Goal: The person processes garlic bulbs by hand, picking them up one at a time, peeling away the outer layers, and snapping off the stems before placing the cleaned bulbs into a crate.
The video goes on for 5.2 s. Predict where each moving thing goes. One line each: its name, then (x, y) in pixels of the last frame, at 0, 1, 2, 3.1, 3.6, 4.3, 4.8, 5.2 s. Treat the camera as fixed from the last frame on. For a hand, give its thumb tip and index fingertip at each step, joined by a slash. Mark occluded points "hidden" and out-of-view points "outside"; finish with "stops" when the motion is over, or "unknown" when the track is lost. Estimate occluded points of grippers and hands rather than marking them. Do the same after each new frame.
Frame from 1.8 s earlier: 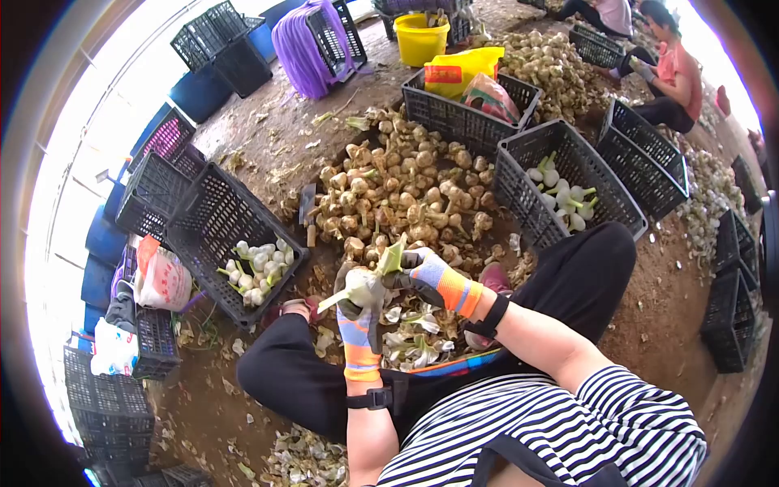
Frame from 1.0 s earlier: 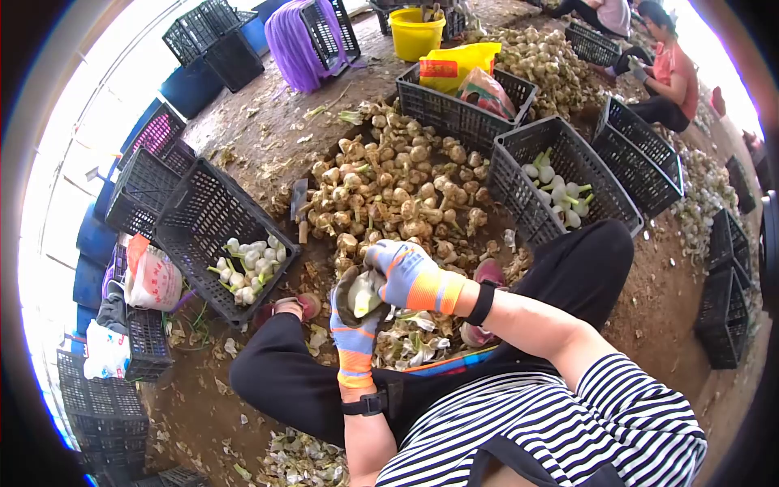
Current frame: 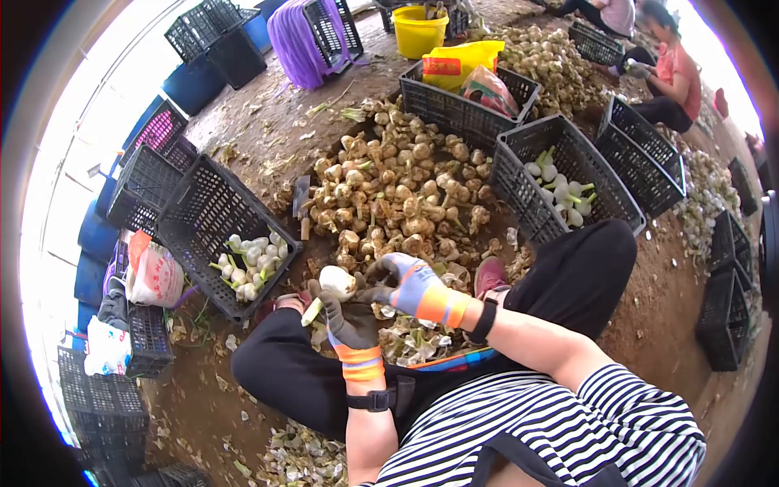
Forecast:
garlic bulb: (336, 284) (357, 270) (414, 252) hidden hidden hidden hidden hidden
garlic bulb: hidden hidden hidden (383, 257) (385, 265) (376, 273) (377, 283) (369, 273)
left hand: (318, 300)/(315, 278) (354, 279)/(359, 266) (433, 271)/(404, 238) (396, 269)/(365, 249) (387, 277)/(360, 255) (386, 280)/(359, 254) (400, 297)/(363, 258) (381, 283)/(348, 257)
right hand: (369, 296)/(374, 276) (379, 273)/(380, 262) (424, 234)/(404, 238) (382, 243)/(383, 238) (404, 259)/(393, 247) (416, 246)/(410, 238) (403, 276)/(399, 267) (393, 267)/(389, 253)

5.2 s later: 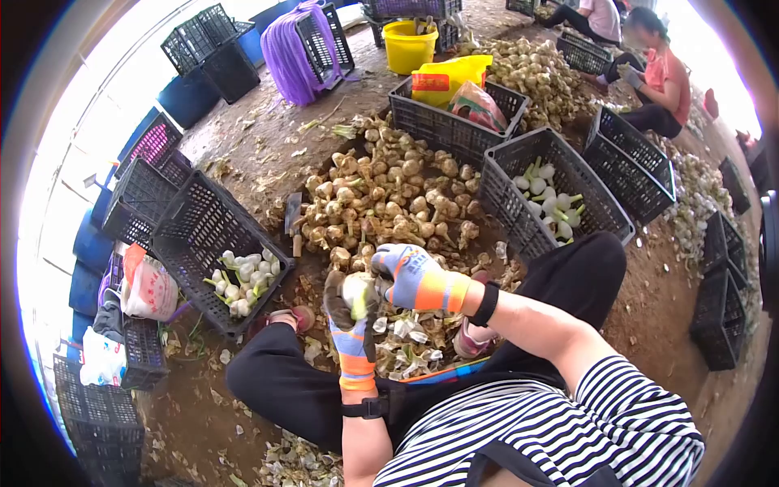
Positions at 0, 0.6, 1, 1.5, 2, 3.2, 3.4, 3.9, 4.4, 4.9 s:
garlic bulb: (358, 291) (345, 293) (422, 236) hidden hidden hidden hidden hidden hidden hidden
garlic bulb: hidden hidden hidden (379, 261) (359, 278) (348, 296) (357, 299) (357, 299) (359, 313) (362, 321)
left hand: (369, 301)/(337, 276) (324, 303)/(331, 287) (344, 276)/(343, 261) (358, 276)/(338, 263) (376, 289)/(340, 270) (349, 301)/(329, 282) (327, 298)/(356, 286) (373, 298)/(348, 284) (376, 328)/(342, 289) (394, 324)/(343, 282)
right hand: (380, 285)/(377, 271) (411, 274)/(414, 265) (438, 224)/(414, 222) (389, 258)/(380, 258) (371, 274)/(365, 258) (375, 293)/(366, 281) (379, 292)/(368, 283) (386, 283)/(376, 271) (403, 275)/(400, 268) (383, 305)/(379, 296)

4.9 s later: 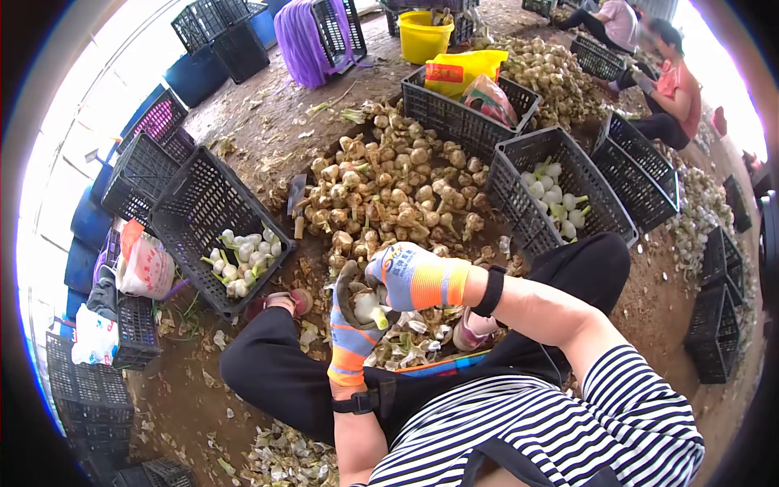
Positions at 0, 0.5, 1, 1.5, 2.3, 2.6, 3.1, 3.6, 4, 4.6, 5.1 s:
garlic bulb: (368, 306) (348, 296) (346, 293) (357, 288) (360, 279) (505, 187) hidden hidden hidden hidden hidden
garlic bulb: hidden hidden hidden hidden hidden hidden (381, 224) (362, 268) (353, 276) stops
left hand: (400, 310)/(350, 264) (342, 297)/(334, 282) (339, 293)/(332, 277) (340, 296)/(341, 279) (331, 283)/(340, 266) (328, 273)/(333, 264) (340, 258)/(355, 256) (379, 279)/(339, 261) (374, 289)/(340, 272) (371, 292)/(335, 276) (361, 291)/(338, 270)
right hand: (390, 290)/(387, 280) (385, 260)/(387, 253) (369, 278)/(371, 271) (393, 247)/(394, 240) (405, 271)/(387, 276) (454, 202)/(443, 199) (378, 230)/(377, 217) (377, 252)/(374, 252) (379, 265)/(367, 255) (375, 276)/(365, 258) (373, 271)/(367, 258)

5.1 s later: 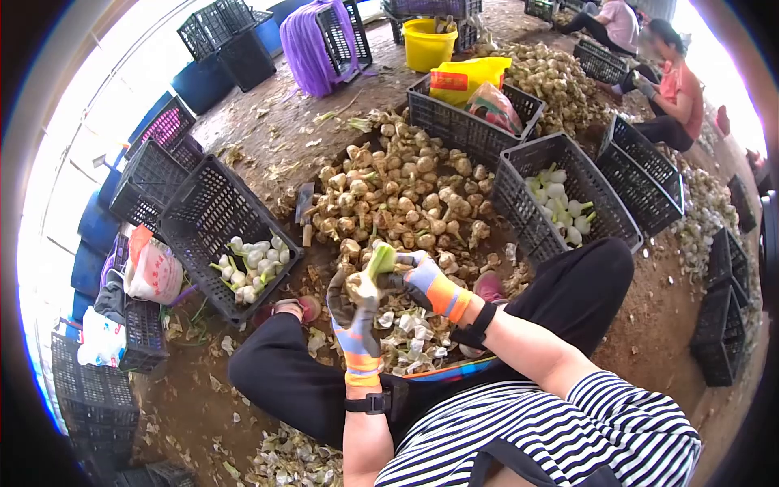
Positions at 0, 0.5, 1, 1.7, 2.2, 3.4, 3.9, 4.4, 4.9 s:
garlic bulb: (363, 285) (355, 286) (354, 302) (350, 295) (343, 301) hidden hidden hidden hidden
garlic bulb: hidden hidden hidden hidden hidden (358, 272) (372, 284) stops
left hand: (368, 298)/(346, 278) (360, 292)/(352, 279) (369, 306)/(334, 277) (353, 296)/(340, 282) (313, 308)/(322, 278) (375, 283)/(342, 262) (388, 297)/(353, 275) (365, 294)/(349, 271) (377, 293)/(345, 270)
right hand: (379, 279)/(374, 266) (380, 286)/(372, 274) (391, 305)/(384, 288) (370, 299)/(369, 287) (411, 303)/(411, 296) (370, 262)/(366, 248) (379, 280)/(373, 266) (391, 274)/(382, 258) (390, 271)/(382, 257)

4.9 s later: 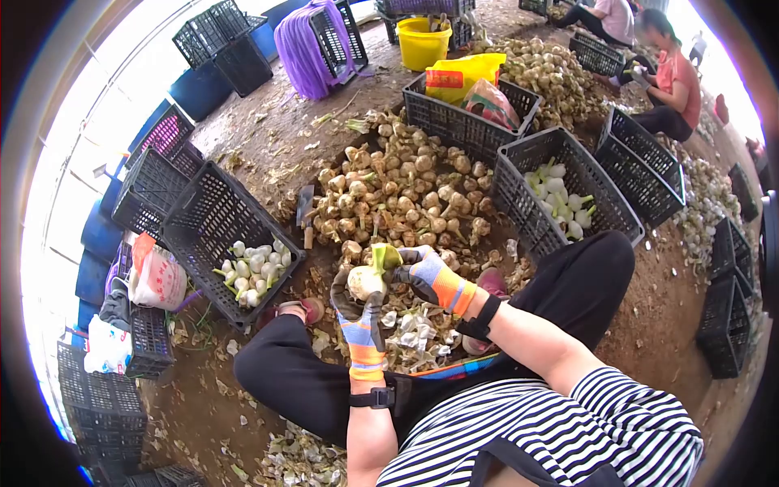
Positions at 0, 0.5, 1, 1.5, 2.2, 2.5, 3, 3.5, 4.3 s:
garlic bulb: (365, 282) (364, 283) (363, 284) (362, 286) (362, 291) (361, 292) (355, 302) (366, 307) (357, 294)
left hand: (375, 293)/(344, 271) (385, 294)/(344, 275) (390, 291)/(350, 280) (359, 290)/(351, 280) (367, 288)/(353, 278) (373, 300)/(346, 277) (373, 308)/(336, 281) (389, 312)/(355, 280) (339, 298)/(339, 280)
right hand: (388, 271)/(380, 257) (380, 273)/(375, 260) (382, 271)/(380, 263) (395, 273)/(383, 251) (388, 283)/(380, 272) (381, 277)/(375, 267) (388, 297)/(383, 281) (387, 297)/(382, 290) (399, 263)/(399, 249)

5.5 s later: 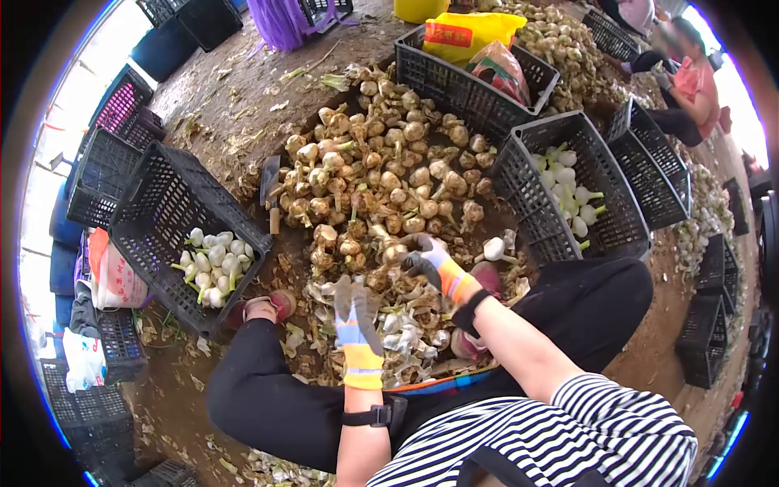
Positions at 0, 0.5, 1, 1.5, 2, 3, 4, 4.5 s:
garlic bulb: (394, 253) (371, 298) (363, 315) (361, 320) (351, 326) (336, 327) (359, 302) (355, 315)
left hand: (352, 291)/(345, 278) (380, 312)/(350, 290) (376, 321)/(348, 302) (366, 336)/(337, 307) (358, 348)/(333, 313) (332, 338)/(317, 323) (351, 307)/(342, 294) (332, 324)/(334, 298)
right hand: (399, 255)/(400, 244) (372, 292)/(372, 278) (382, 317)/(371, 296) (381, 321)/(374, 305) (391, 281)/(386, 268) (364, 314)/(364, 299) (382, 299)/(385, 279) (388, 296)/(384, 290)

